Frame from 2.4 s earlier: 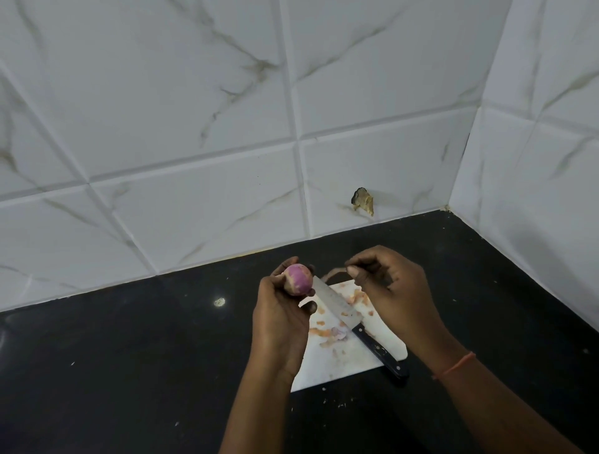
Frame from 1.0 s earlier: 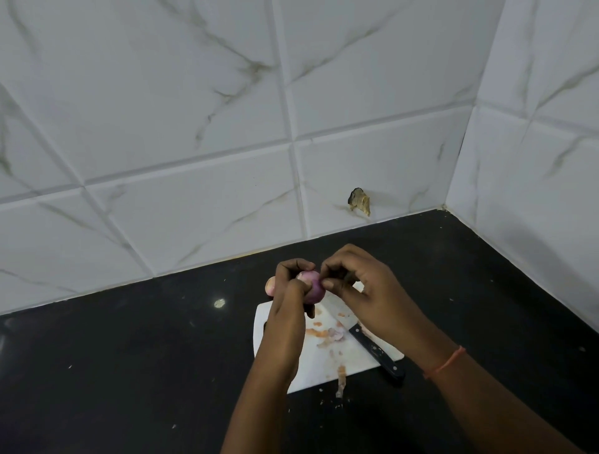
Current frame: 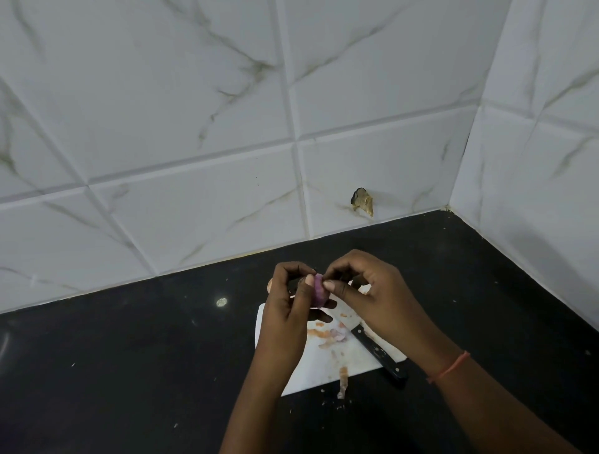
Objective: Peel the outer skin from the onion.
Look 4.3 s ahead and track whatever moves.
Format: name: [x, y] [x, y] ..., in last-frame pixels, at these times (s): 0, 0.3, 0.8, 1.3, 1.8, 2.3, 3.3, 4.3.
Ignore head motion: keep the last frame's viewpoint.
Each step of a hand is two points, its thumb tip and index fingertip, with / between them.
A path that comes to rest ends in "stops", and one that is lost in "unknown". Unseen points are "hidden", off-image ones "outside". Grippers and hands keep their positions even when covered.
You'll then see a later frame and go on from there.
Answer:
small purple onion: [317, 290] [322, 292] [308, 280] [313, 284] [305, 281] [308, 284] [301, 287] [308, 280]
left hand: [309, 276]/[314, 274] [312, 278]/[318, 278] [299, 272]/[307, 264] [328, 287]/[318, 265] [314, 283]/[309, 278] [303, 280]/[317, 266] [286, 268]/[323, 276] [292, 275]/[313, 263]
right hand: [327, 281]/[325, 276] [332, 282]/[324, 276] [334, 279]/[337, 272] [327, 280]/[321, 273] [328, 283]/[323, 282] [342, 266]/[331, 262] [317, 286]/[319, 282] [341, 267]/[329, 272]

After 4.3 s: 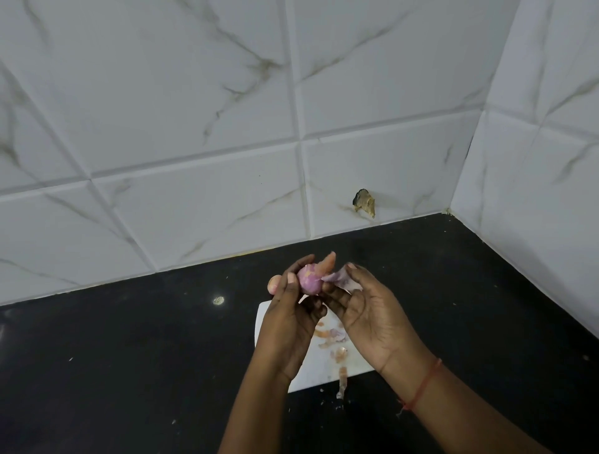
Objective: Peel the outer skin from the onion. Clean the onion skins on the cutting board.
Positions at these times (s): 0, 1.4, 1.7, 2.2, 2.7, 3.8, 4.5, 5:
small purple onion: [311, 279] [320, 281] [318, 282] [299, 278] [301, 287] [295, 333] [286, 334] [289, 335]
black-handled kitchen knife: [357, 330] [357, 330] [357, 330] [357, 330] [357, 330] [366, 317] [320, 363] [399, 327]
pile of onion skins: [332, 337] [332, 337] [332, 337] [332, 337] [332, 337] [332, 337] [328, 329] [402, 304]
left hand: [296, 273]/[317, 262] [315, 292]/[314, 268] [314, 291]/[314, 268] [282, 273]/[301, 279] [287, 276]/[308, 285] [292, 329]/[286, 323] [281, 329]/[280, 323] [286, 329]/[282, 323]
right hand: [344, 266]/[333, 271] [336, 276]/[328, 269] [332, 277]/[337, 271] [338, 276]/[342, 266] [350, 286]/[345, 267] [375, 336]/[378, 317] [325, 377]/[335, 382] [409, 345]/[418, 358]

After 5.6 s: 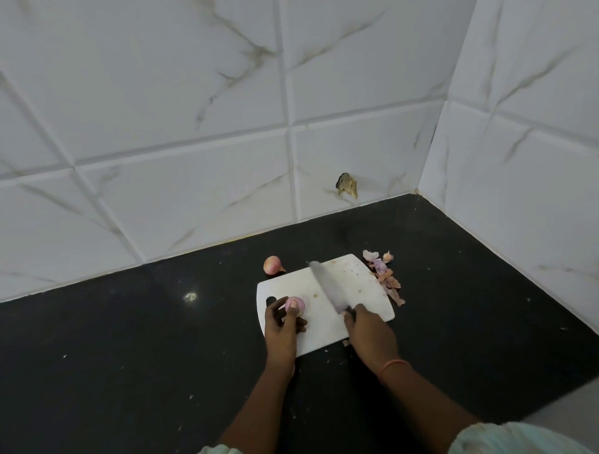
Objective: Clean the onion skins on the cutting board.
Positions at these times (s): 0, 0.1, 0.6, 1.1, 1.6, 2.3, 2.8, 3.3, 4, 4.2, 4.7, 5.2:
small purple onion: [295, 307] [295, 307] [296, 307] [322, 292] [340, 287] [340, 286] [337, 287] [334, 288] [327, 280] [292, 282] [279, 288] [283, 288]
black-handled kitchen knife: [340, 302] [366, 294] [347, 330] [398, 304] [366, 287] [359, 279] [353, 282] [375, 274] [362, 263] [347, 282] [345, 286] [349, 287]
left hand: [292, 302]/[288, 298] [293, 302]/[288, 297] [293, 302]/[290, 298] [328, 293]/[325, 279] [346, 294]/[341, 277] [344, 293]/[343, 275] [345, 295]/[336, 280] [344, 290]/[338, 277] [333, 281]/[326, 270] [299, 288]/[293, 272] [286, 291]/[278, 276] [294, 292]/[286, 275]
right hand: [345, 308]/[350, 316] [374, 304]/[378, 313] [364, 347]/[368, 350] [404, 329]/[405, 334] [373, 302]/[379, 308] [364, 288]/[369, 290] [361, 295]/[364, 293] [383, 290]/[386, 280] [376, 293]/[375, 268] [362, 300]/[357, 278] [351, 305]/[353, 288] [323, 313]/[315, 300]

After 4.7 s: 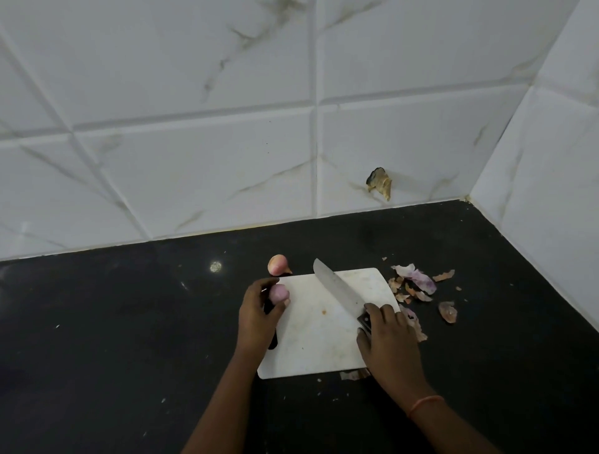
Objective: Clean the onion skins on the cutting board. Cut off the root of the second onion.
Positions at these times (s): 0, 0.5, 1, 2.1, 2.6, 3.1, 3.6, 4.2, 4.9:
small orange-pink onion: [278, 265] [278, 265] [278, 265] [347, 307] [345, 309] [341, 307] [379, 294] [427, 297] [463, 292]
black-handled kitchen knife: [356, 307] [360, 310] [360, 311] [378, 304] [380, 307] [374, 313] [395, 310] stops
left hand: [286, 301]/[278, 282] [295, 302]/[288, 281] [281, 275]/[275, 264] [362, 315]/[350, 295] [363, 319]/[350, 300] [354, 305]/[349, 296] [364, 275]/[379, 280] [427, 264]/[429, 282] [430, 265]/[429, 287]
right hand: [359, 330]/[365, 310] [323, 336]/[318, 316] [362, 342]/[357, 328] [384, 320]/[388, 328] [386, 322]/[390, 324] [374, 332]/[380, 321] [373, 301]/[383, 276] [441, 283]/[427, 274] [492, 271]/[466, 273]

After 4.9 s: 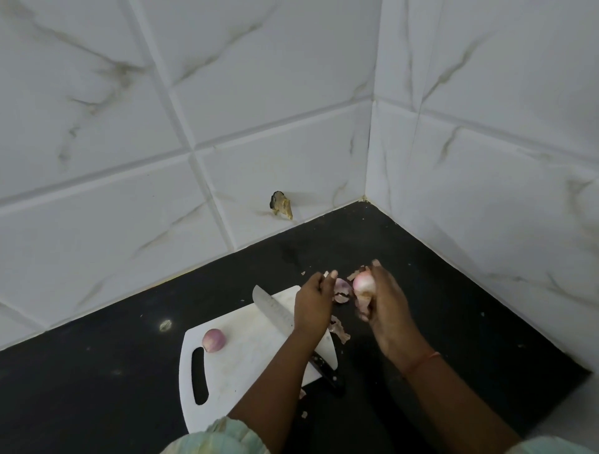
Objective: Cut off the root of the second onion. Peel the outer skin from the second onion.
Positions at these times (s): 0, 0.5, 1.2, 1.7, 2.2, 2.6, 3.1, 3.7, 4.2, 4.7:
small orange-pink onion: [364, 286] [366, 286] [375, 285] [361, 287] [275, 309] [264, 329] stops
black-handled kitchen knife: [293, 332] [293, 332] [293, 332] [293, 332] [293, 332] [285, 335] [284, 326] [266, 328] [268, 322] [266, 322]
left hand: [332, 270]/[337, 290] [359, 295]/[356, 279] [350, 283]/[352, 282] [339, 285]/[337, 286] [284, 310]/[273, 297] [275, 328]/[264, 317] [273, 327]/[260, 311] [273, 331]/[262, 316] [274, 331]/[263, 319] [279, 331]/[265, 317]
right hand: [372, 263]/[358, 269] [376, 268]/[358, 274] [371, 274]/[379, 271] [364, 279]/[361, 270] [306, 320]/[301, 310] [302, 345]/[295, 324] [299, 335]/[306, 347] [286, 337]/[295, 339] [290, 339]/[298, 346] [286, 338]/[295, 338]

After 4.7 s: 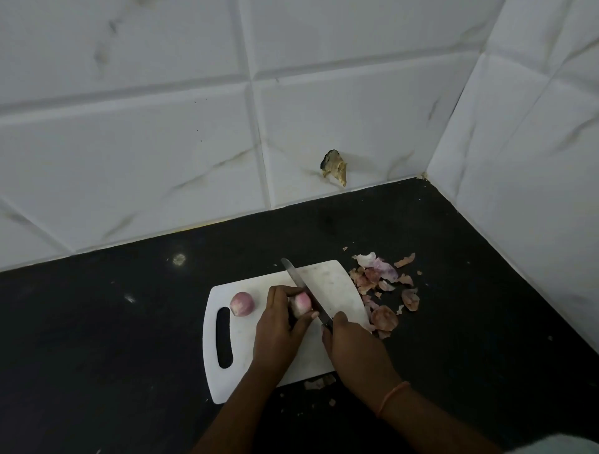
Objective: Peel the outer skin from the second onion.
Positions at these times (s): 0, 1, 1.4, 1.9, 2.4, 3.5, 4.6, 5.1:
small orange-pink onion: [300, 304] [297, 307] [294, 308] [277, 310] [287, 319] [300, 308] stops
black-handled kitchen knife: [317, 306] [310, 307] [309, 309] [309, 309] [323, 315] [322, 319] [315, 312] [316, 318]
left hand: [316, 309]/[303, 292] [312, 312]/[298, 294] [306, 314]/[293, 295] [279, 313]/[275, 292] [301, 320]/[291, 302] [310, 319]/[302, 292] [309, 321]/[302, 299] [311, 318]/[300, 293]
right hand: [322, 319]/[330, 319] [327, 323]/[333, 313] [328, 331]/[330, 318] [323, 328]/[330, 317] [330, 326]/[339, 325] [330, 332]/[335, 347] [322, 321]/[332, 323] [323, 331]/[332, 330]

